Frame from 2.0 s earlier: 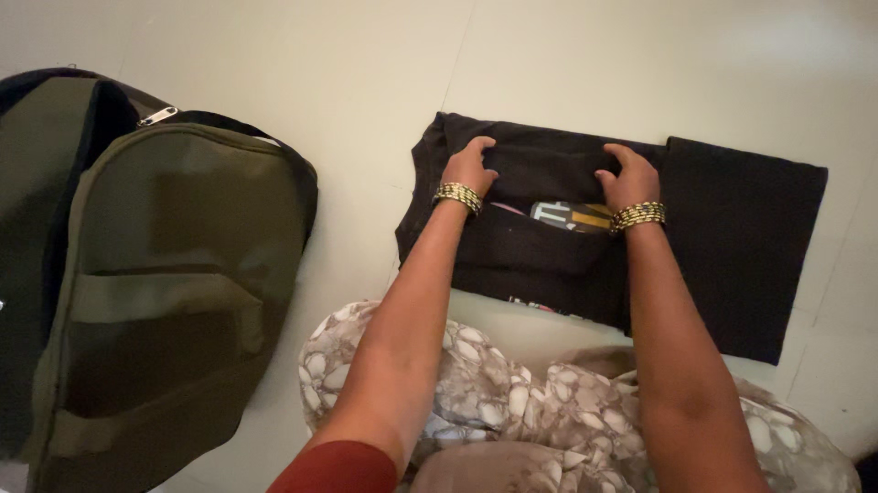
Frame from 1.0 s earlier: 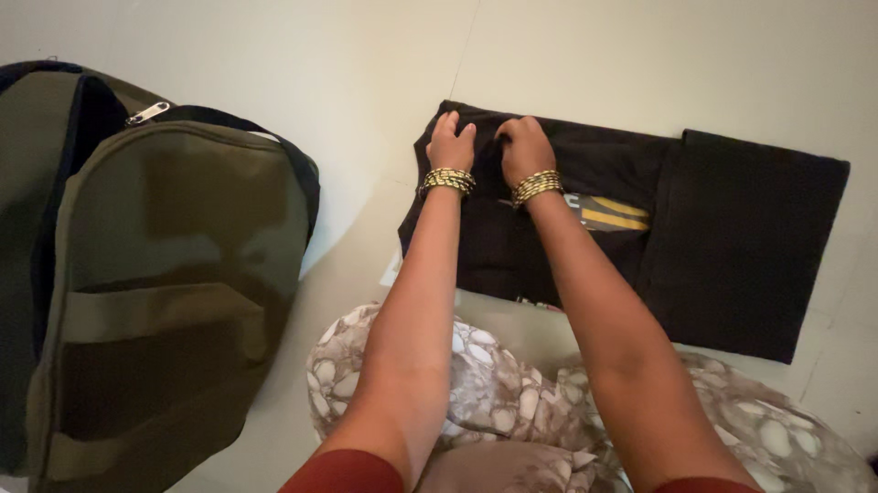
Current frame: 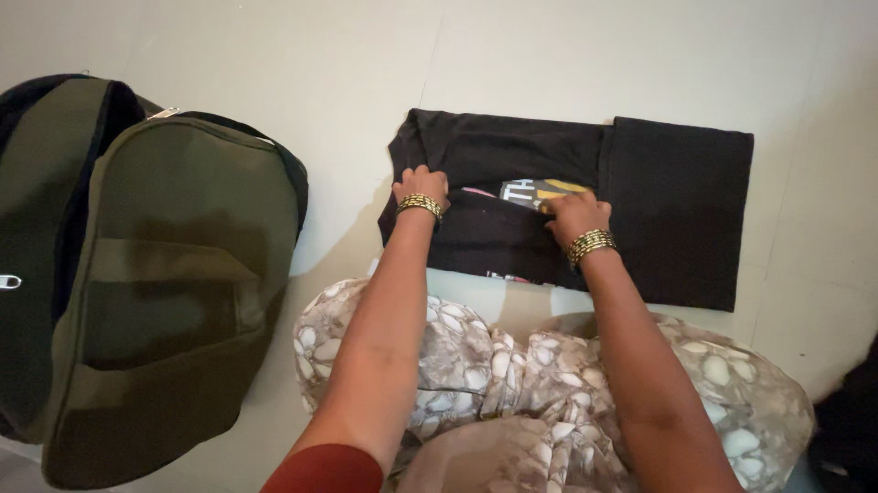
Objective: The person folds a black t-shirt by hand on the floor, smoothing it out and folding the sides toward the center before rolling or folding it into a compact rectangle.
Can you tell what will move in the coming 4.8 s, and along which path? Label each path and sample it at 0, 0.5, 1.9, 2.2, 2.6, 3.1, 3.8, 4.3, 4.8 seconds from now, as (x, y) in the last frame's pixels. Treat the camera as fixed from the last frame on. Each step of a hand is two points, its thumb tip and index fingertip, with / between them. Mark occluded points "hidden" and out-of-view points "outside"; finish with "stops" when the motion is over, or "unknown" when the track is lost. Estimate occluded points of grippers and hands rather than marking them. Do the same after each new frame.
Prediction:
black t-shirt: (569, 208) (569, 204) (564, 199) (567, 200) (569, 199) (560, 193) (565, 206) (569, 206) (505, 174)
left hand: (447, 206)/(444, 187) (433, 179)/(435, 175) (460, 144)/(460, 145) (460, 163)/(454, 161) (452, 148)/(432, 118) (532, 161)/(522, 122) (480, 213)/(462, 169) (500, 240)/(494, 223) (403, 143)/(424, 169)
right hand: (549, 228)/(547, 211) (554, 206)/(553, 197) (563, 176)/(558, 173) (551, 182)/(554, 174) (503, 197)/(519, 161) (546, 171)/(560, 139) (703, 239)/(726, 243) (708, 225)/(711, 209) (433, 199)/(467, 157)

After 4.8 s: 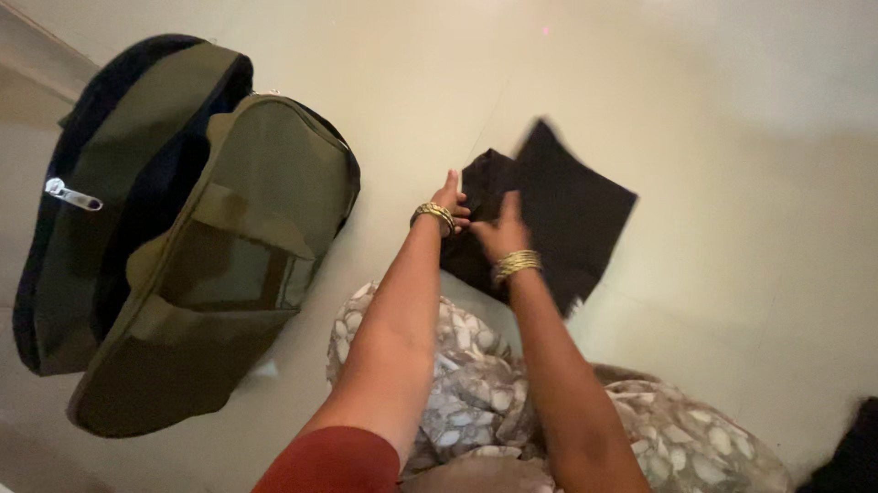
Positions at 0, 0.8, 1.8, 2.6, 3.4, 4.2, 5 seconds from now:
black t-shirt: (546, 219) (527, 231) (582, 269) (592, 281) (586, 285) (587, 262) (580, 262)
left hand: (456, 172)/(467, 199) (460, 230)/(442, 215) (519, 293)/(511, 281) (529, 211)/(542, 193) (532, 179)/(515, 215) (519, 189)/(512, 194) (530, 189)/(524, 199)
right hand: (479, 227)/(516, 196) (557, 296)/(579, 294) (592, 346)/(599, 286) (545, 300)/(563, 270) (695, 238)/(682, 255) (692, 269)/(693, 265) (653, 257)/(660, 254)

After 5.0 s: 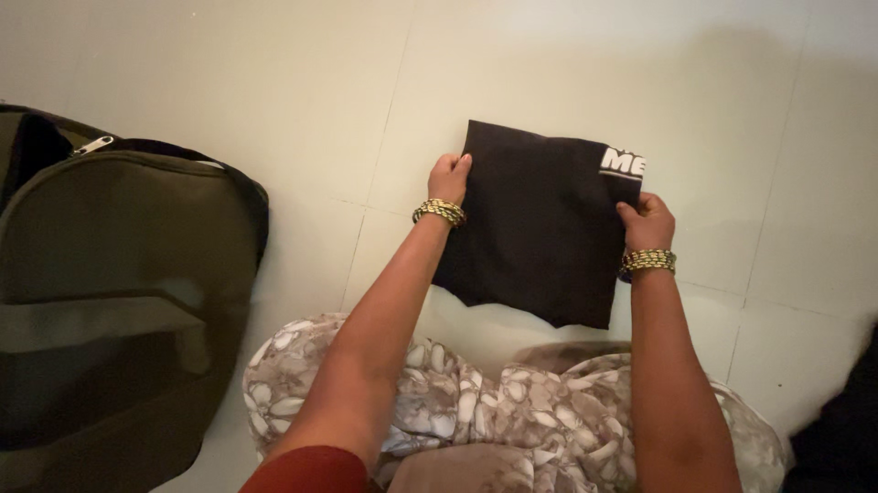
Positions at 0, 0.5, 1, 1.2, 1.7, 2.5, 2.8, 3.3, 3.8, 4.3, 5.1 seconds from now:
left hand: (467, 153)/(465, 166) (453, 132)/(452, 126) (490, 115)/(481, 108) (532, 155)/(537, 128) (515, 171)/(497, 131) (521, 268)/(510, 224) (502, 310)/(484, 246) (503, 259)/(475, 227) (510, 269)/(500, 228) (505, 265)/(496, 225) (522, 278)/(505, 228)
right hand: (619, 202)/(626, 195) (646, 158)/(657, 155) (625, 142)/(633, 135) (631, 139)/(646, 121) (559, 165)/(596, 137) (592, 252)/(627, 228) (563, 273)/(595, 244) (547, 269)/(582, 244) (517, 189)/(526, 155) (498, 279)/(502, 236) (538, 239)/(562, 204)

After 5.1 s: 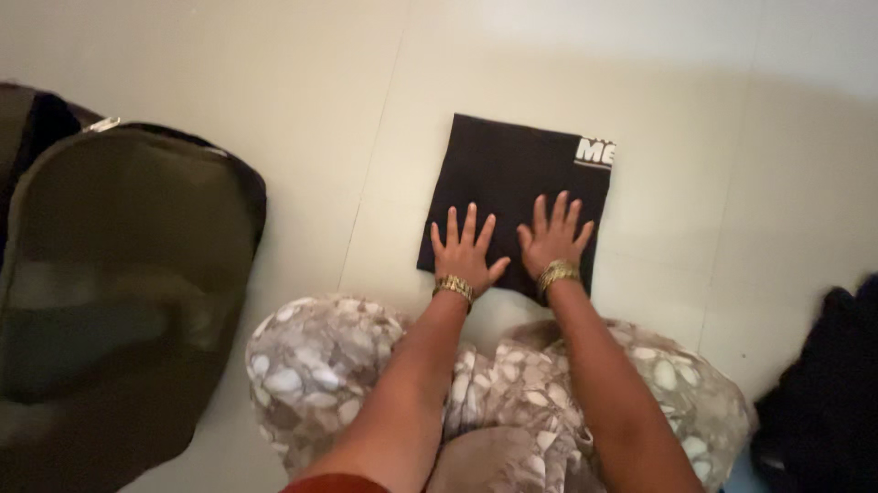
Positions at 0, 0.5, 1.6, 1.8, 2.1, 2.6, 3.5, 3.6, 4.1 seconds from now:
black t-shirt: (517, 205) (529, 205) (529, 209) (542, 239) (519, 224) (518, 214) (523, 212) (528, 210) (519, 210)
left hand: (506, 262)/(491, 216) (469, 234)/(432, 217) (473, 216)/(458, 206) (457, 213)/(459, 209) (459, 158)/(462, 165) (413, 199)/(417, 193) (435, 222)/(432, 229) (433, 223)/(431, 231) (454, 232)/(435, 222)
right hand: (520, 227)/(542, 195) (577, 258)/(615, 254) (603, 242)/(607, 235) (643, 230)/(642, 224) (640, 186)/(610, 183) (571, 263)/(614, 236) (582, 267)/(597, 260) (587, 266)/(606, 259) (605, 240)/(591, 249)

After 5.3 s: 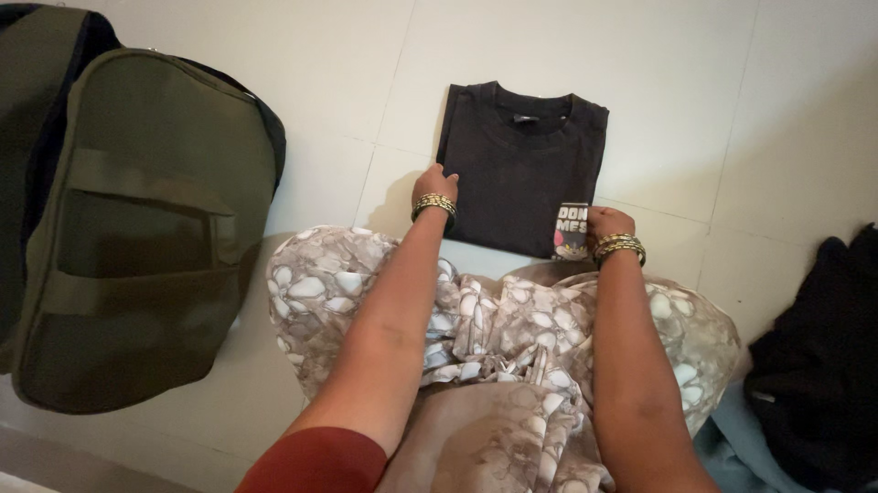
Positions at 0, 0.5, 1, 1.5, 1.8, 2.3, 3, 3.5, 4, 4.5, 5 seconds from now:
left hand: (455, 176)/(439, 168) (444, 175)/(428, 173) (443, 173)/(430, 173) (441, 172)/(430, 175) (441, 171)/(430, 174) (439, 171)/(432, 176) (501, 182)/(494, 156) (498, 187)/(486, 149) (499, 185)/(487, 146) (498, 191)/(484, 153) (497, 121)/(476, 83)
right hand: (583, 210)/(579, 213) (583, 216)/(584, 215) (574, 211)/(571, 210) (581, 212)/(576, 217) (577, 220)/(573, 219) (590, 195)/(579, 212) (507, 206)/(504, 196) (536, 131)/(560, 104) (519, 155)/(546, 128) (532, 190)/(563, 168) (531, 188)/(559, 167)

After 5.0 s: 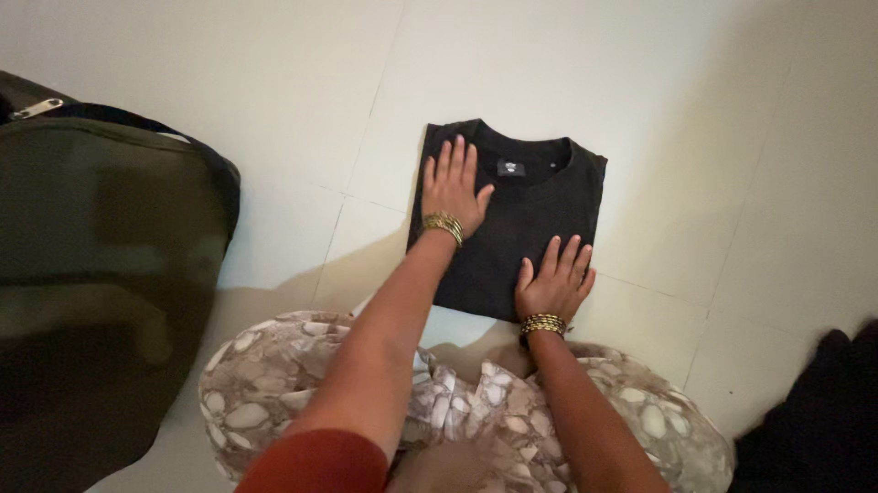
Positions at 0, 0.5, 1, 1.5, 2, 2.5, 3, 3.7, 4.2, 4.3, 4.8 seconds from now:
left hand: (490, 186)/(468, 143) (515, 237)/(494, 194) (489, 170)/(467, 128) (515, 249)/(497, 204) (503, 252)/(499, 214) (484, 162)/(469, 122) (514, 265)/(505, 222) (509, 263)/(508, 223) (509, 265)/(511, 225) (508, 265)/(511, 226) (502, 231)/(479, 189)
right hand: (527, 260)/(558, 238) (528, 259)/(558, 236) (528, 261)/(558, 239) (530, 261)/(560, 239) (526, 262)/(557, 239) (529, 258)/(560, 236) (530, 261)/(559, 238) (537, 182)/(571, 155) (525, 215)/(556, 187) (512, 249)/(538, 217) (530, 266)/(557, 237)

